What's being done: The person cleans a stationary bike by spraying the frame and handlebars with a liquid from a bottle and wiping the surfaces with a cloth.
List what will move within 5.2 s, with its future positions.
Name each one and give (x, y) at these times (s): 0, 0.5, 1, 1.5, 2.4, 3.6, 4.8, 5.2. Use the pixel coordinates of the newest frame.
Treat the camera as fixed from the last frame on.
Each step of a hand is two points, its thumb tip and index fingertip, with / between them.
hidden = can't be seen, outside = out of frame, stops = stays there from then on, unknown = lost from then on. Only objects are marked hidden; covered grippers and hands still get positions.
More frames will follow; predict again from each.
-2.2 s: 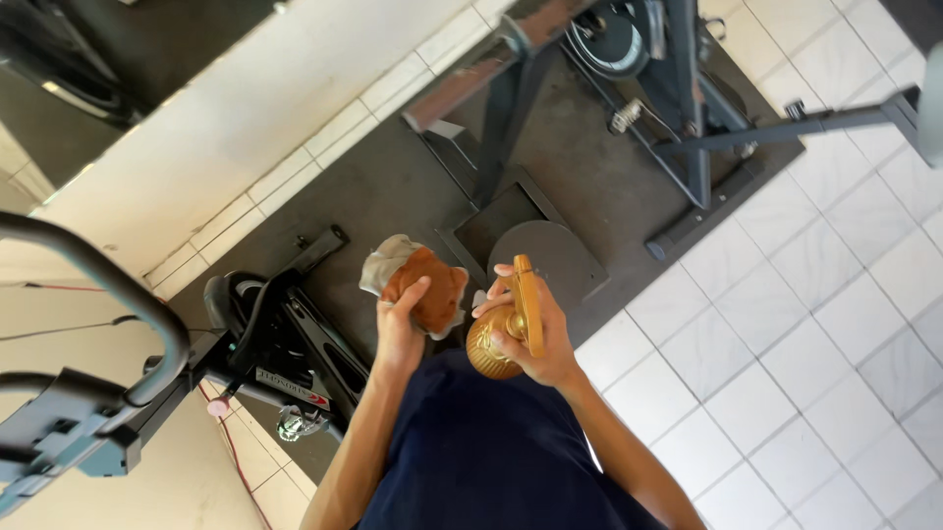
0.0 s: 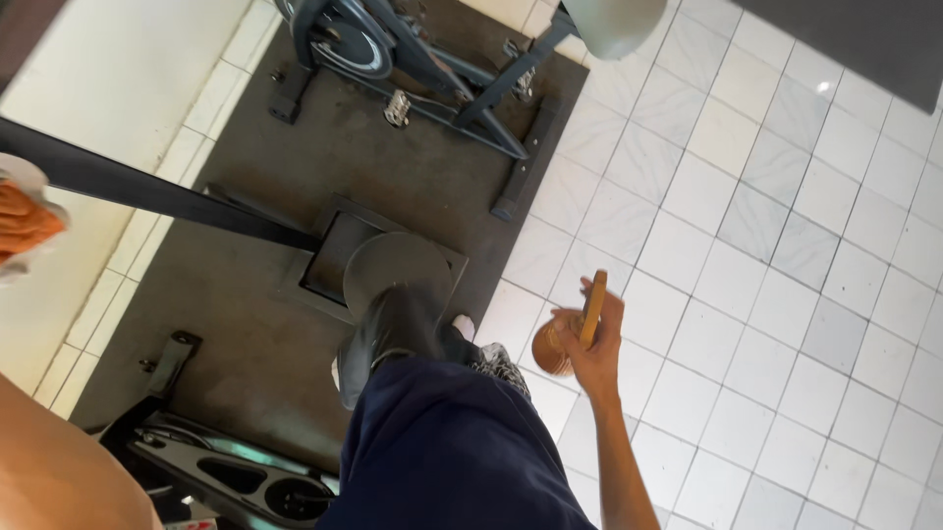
grey and orange cloth: hidden hidden (437, 193) outside outside (631, 20) (569, 8) (587, 60)
amber spray bottle: (566, 336) (570, 333) (645, 187) (692, 127) (785, 66) (750, 59) (740, 50) (728, 40)
right hand: (556, 333)/(586, 295) (568, 322)/(588, 286) (630, 189)/(634, 150) (679, 122)/(675, 90) (779, 64)/(759, 38) (739, 56)/(717, 35) (732, 51)/(709, 28) (719, 44)/(696, 14)

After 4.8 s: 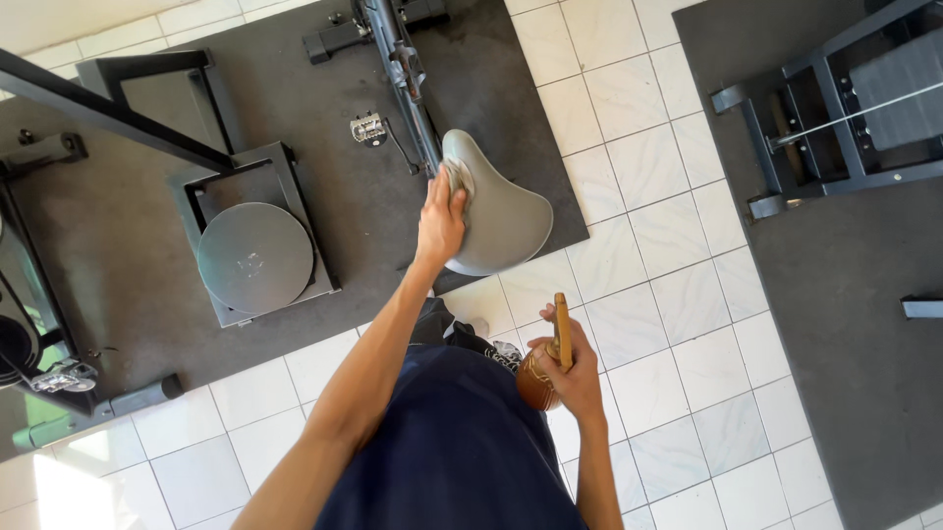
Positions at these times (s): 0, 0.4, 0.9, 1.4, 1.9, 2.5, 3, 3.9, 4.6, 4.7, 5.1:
grey and orange cloth: (457, 184) (449, 240) (487, 249) (513, 202) (489, 246) (442, 251) (494, 218) (506, 37) outside outside outside
amber spray bottle: (545, 365) (539, 347) (542, 360) (554, 395) (561, 364) (550, 323) (687, 273) outside outside outside outside
left hand: (460, 194)/(446, 168) (456, 261)/(443, 233) (521, 278)/(541, 264) (557, 235)/(550, 228) (511, 306)/(507, 293) (407, 212)/(449, 215) (455, 191)/(482, 190) (465, 22)/(489, 20) outside outside outside
right hand: (535, 360)/(548, 319) (528, 343)/(541, 297) (531, 353)/(545, 310) (546, 382)/(565, 342) (553, 356)/(570, 315) (550, 313)/(564, 271) (670, 272)/(664, 227) (639, 10)/outside outside outside outside

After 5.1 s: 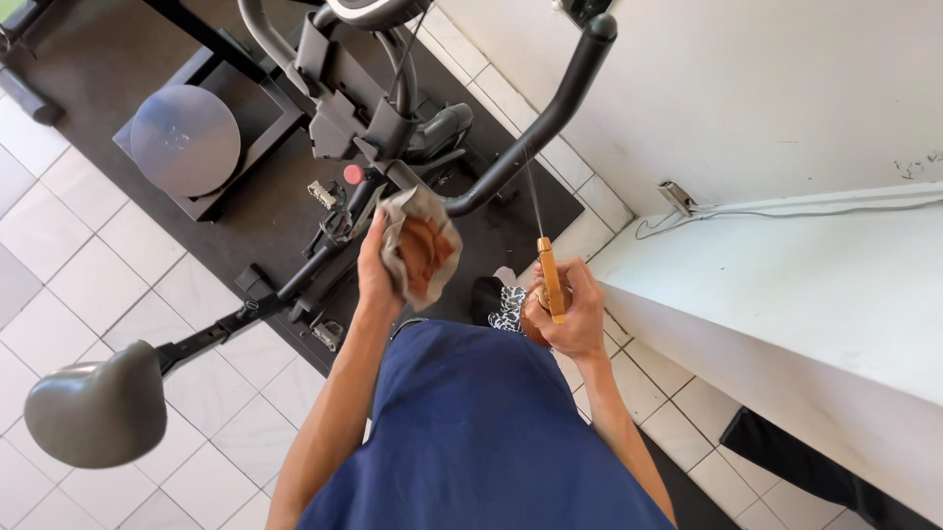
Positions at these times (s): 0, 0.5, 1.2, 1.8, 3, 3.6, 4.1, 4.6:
grey and orange cloth: (420, 246) (539, 137) (596, 63) (543, 146) (369, 169) outside outside outside
amber spray bottle: (544, 302) (575, 297) (533, 302) (525, 287) (467, 269) (429, 239) (493, 199) (498, 185)
left hand: (388, 212)/(419, 216) (564, 149)/(537, 113) (620, 78)/(600, 38) (549, 182)/(529, 156) (318, 137)/(364, 147) (484, 1)/outside outside outside
right hand: (529, 305)/(540, 276) (569, 291)/(580, 257) (526, 294)/(544, 263) (517, 284)/(531, 245) (460, 264)/(467, 222) (424, 240)/(430, 197) (485, 198)/(481, 151) (492, 173)/(486, 129)

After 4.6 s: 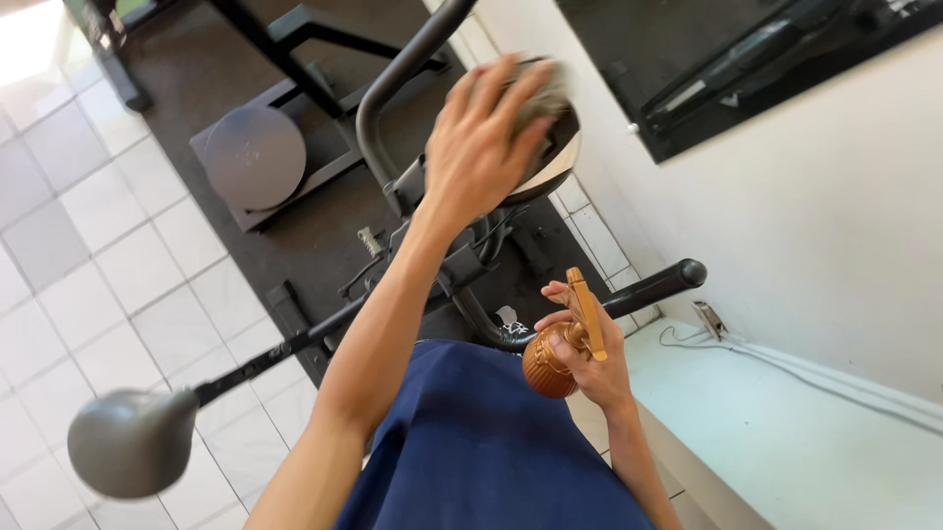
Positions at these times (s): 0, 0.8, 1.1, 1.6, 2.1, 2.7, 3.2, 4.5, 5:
grey and orange cloth: (528, 96) (415, 90) (388, 89) (467, 1) (382, 179) (385, 187) (405, 247) (492, 313) (439, 324)
amber spray bottle: (558, 350) (441, 302) (441, 295) (421, 299) (422, 308) (448, 334) (522, 410) (522, 456) (503, 463)
right hand: (554, 337)/(557, 292) (432, 310)/(425, 263) (430, 296)/(429, 253) (412, 300)/(416, 253) (406, 305)/(412, 266) (435, 335)/(447, 294) (512, 406)/(515, 365) (510, 459)/(503, 415) (491, 460)/(482, 419)

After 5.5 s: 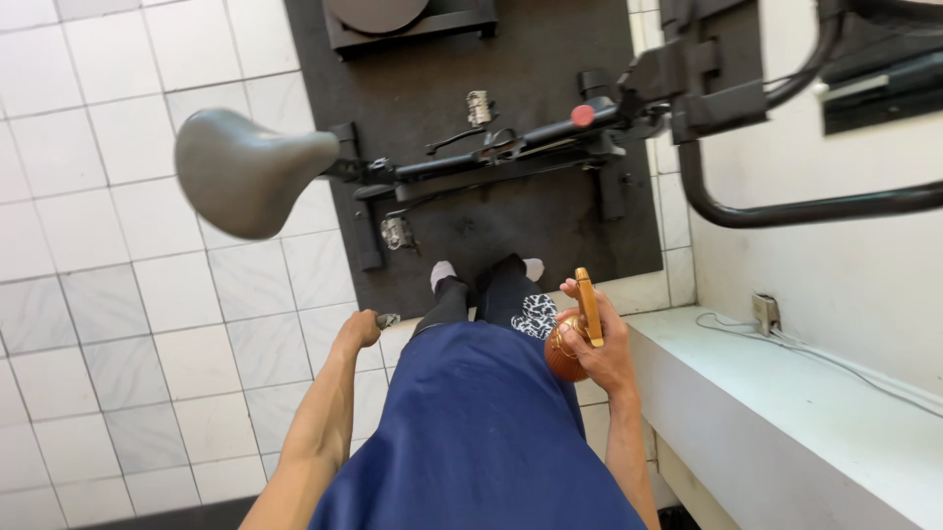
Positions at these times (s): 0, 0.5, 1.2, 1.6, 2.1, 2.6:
grey and orange cloth: (386, 319) (390, 296) (418, 477) (315, 480) outside outside
amber spray bottle: (572, 337) (518, 345) (398, 333) (252, 419) (61, 515) outside
left hand: (381, 333)/(387, 321) (382, 320)/(385, 300) (427, 484)/(431, 471) (326, 487)/(331, 476) outside/(271, 527) outside
right hand: (564, 333)/(571, 288) (508, 343)/(502, 301) (393, 333)/(359, 317) (247, 430)/(223, 423) (53, 525)/(45, 520) outside

